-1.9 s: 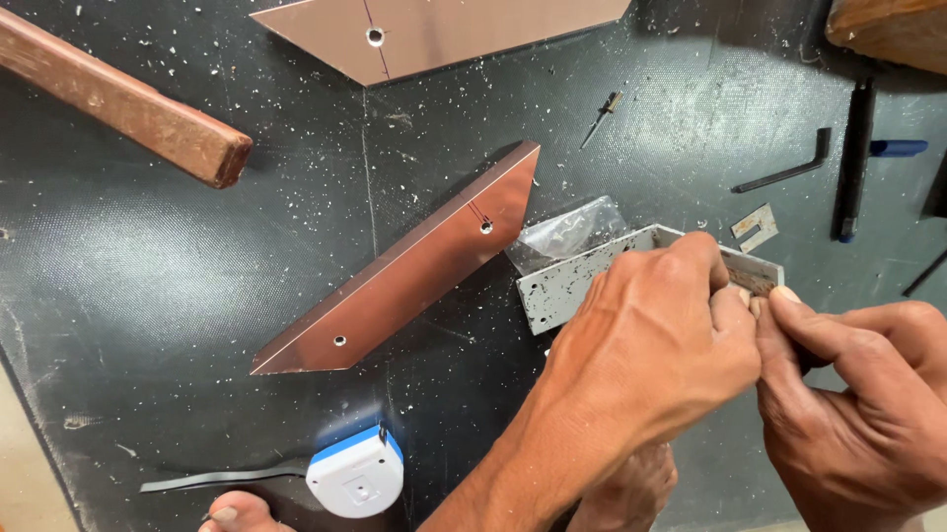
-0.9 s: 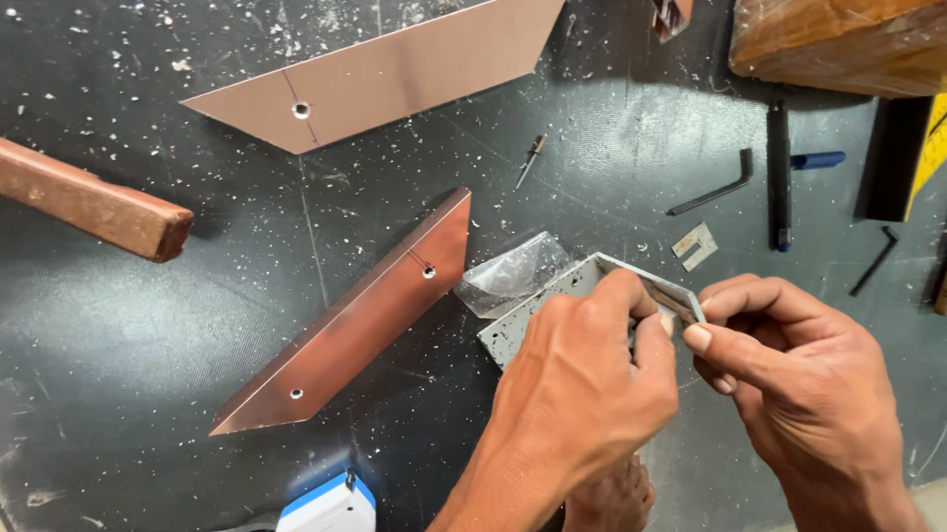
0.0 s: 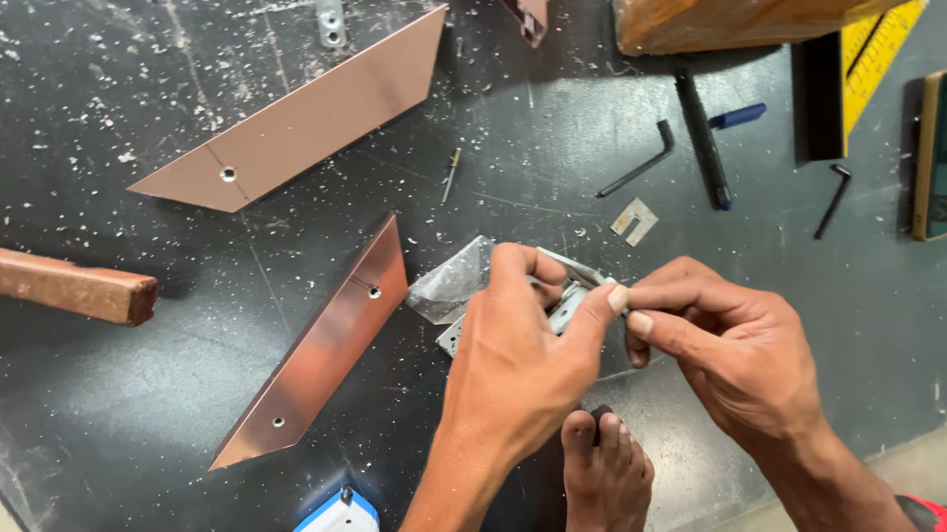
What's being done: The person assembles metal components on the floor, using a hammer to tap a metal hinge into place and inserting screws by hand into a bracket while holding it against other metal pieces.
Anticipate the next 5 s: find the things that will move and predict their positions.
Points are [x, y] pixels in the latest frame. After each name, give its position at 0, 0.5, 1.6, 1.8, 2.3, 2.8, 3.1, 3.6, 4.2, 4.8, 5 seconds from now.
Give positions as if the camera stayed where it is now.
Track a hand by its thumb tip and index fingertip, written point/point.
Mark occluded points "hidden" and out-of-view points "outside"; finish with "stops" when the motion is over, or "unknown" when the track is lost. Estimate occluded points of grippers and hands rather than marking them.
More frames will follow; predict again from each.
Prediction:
grey metal angle jig bracket: [559, 303] [564, 282] [587, 269] [591, 271] [590, 273] [588, 275] [571, 258] [517, 306] [510, 312] [512, 318] [533, 310]
long black Allen key: [644, 167] [644, 167] [644, 167] [644, 167] [659, 232] [689, 222] [685, 261] [639, 246] [621, 249] [606, 251] [606, 250]
left hand: [618, 292]/[551, 287] [628, 279]/[554, 254] [632, 280]/[575, 269] [629, 283]/[576, 281] [620, 282]/[571, 283] [620, 277]/[566, 268] [634, 268]/[541, 227] [571, 262]/[506, 230] [558, 263]/[507, 248] [569, 325]/[518, 266] [572, 353]/[539, 314]
right hand: [648, 322]/[627, 303] [643, 312]/[632, 300] [664, 261]/[653, 247] [675, 184]/[659, 139] [677, 232]/[662, 190] [688, 257]/[673, 214] [644, 335]/[626, 246] [628, 323]/[608, 261] [651, 327]/[608, 271] [645, 325]/[610, 275] [640, 324]/[604, 274]

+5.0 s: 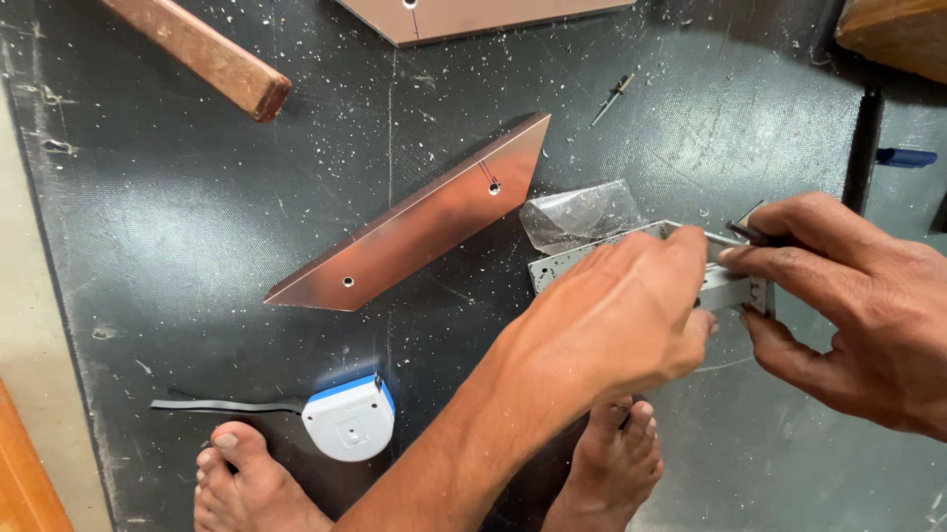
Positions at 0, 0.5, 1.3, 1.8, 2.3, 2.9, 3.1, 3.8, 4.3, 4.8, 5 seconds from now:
grey metal angle jig bracket: [651, 266] [654, 265] [704, 256] [741, 246] [735, 252] [737, 247] stops
long black Allen key: [749, 232] [754, 230] [925, 254] outside outside outside outside outside outside [873, 245] [902, 251]
left hand: [707, 316]/[670, 270] [725, 310]/[672, 285] [800, 277]/[701, 271] [802, 274]/[715, 271] [792, 280]/[709, 269] [788, 281]/[709, 274] [789, 279]/[709, 273] [798, 283]/[718, 278] [790, 277]/[709, 287] [799, 273]/[720, 285] [800, 275]/[719, 282]
right hand: [750, 319]/[736, 255] [752, 316]/[734, 254] [756, 328]/[753, 260] [832, 274]/[820, 219] [872, 241]/[930, 179] [926, 267]/[939, 282] [925, 264]/[933, 272] [856, 213]/[874, 146] [778, 200]/[736, 172] [751, 282]/[734, 254] [758, 286]/[735, 261]

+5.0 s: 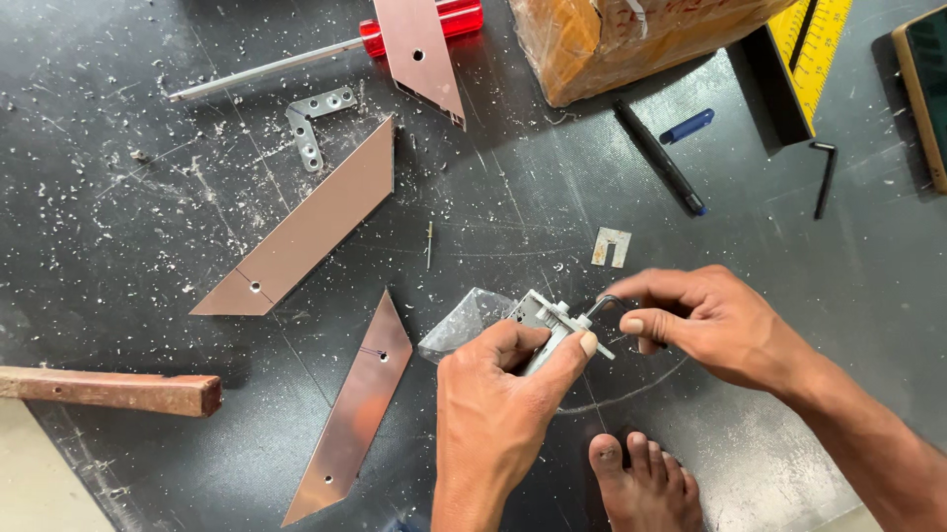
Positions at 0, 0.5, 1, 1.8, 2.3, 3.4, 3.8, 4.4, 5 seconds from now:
grey metal angle jig bracket: [545, 332] [542, 337] [525, 351] [525, 348] [522, 343] [521, 347] [522, 344] [529, 346] [543, 344]
long black Allen key: [610, 300] [610, 317] hidden hidden [655, 294] [721, 318] [674, 287] [601, 312] [606, 312]
left hand: [582, 337]/[553, 359] [565, 362]/[558, 325] [556, 364]/[555, 343] [552, 361]/[550, 355] [554, 361]/[553, 357] [550, 361]/[550, 342] [549, 362]/[547, 340] [581, 349]/[559, 355] [595, 344]/[558, 348]
right hand: [626, 323]/[604, 308] [608, 308]/[592, 305] [613, 382]/[614, 378] [620, 460]/[620, 448] [622, 463]/[621, 453] [625, 464]/[618, 439] [617, 459]/[617, 434] [617, 308]/[598, 302] [617, 307]/[602, 303]

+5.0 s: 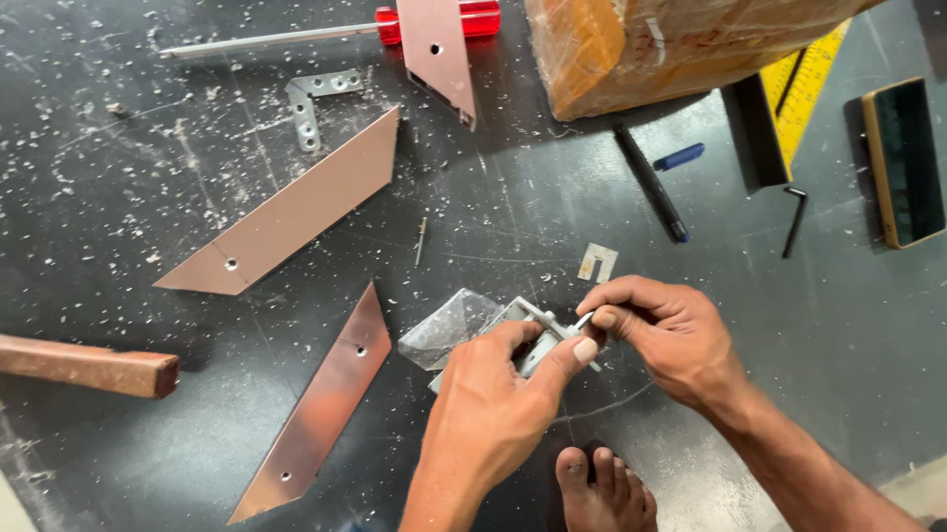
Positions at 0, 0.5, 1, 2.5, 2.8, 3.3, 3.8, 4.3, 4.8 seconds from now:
grey metal angle jig bracket: [533, 340] [528, 343] [537, 340] outside outside outside outside [608, 517] [556, 429]
long black Allen key: [589, 316] [580, 320] [649, 351] outside outside outside outside [641, 517] [590, 449]
left hand: [587, 342]/[545, 346] [588, 342]/[535, 340] [593, 346]/[538, 350] outside outside outside outside/[628, 518] outside/[590, 492] [583, 461]/[529, 428]
right hand: [600, 312]/[586, 308] [587, 300]/[582, 323] [586, 306]/[582, 332] outside outside outside outside [652, 483]/[641, 484] [607, 406]/[587, 397]

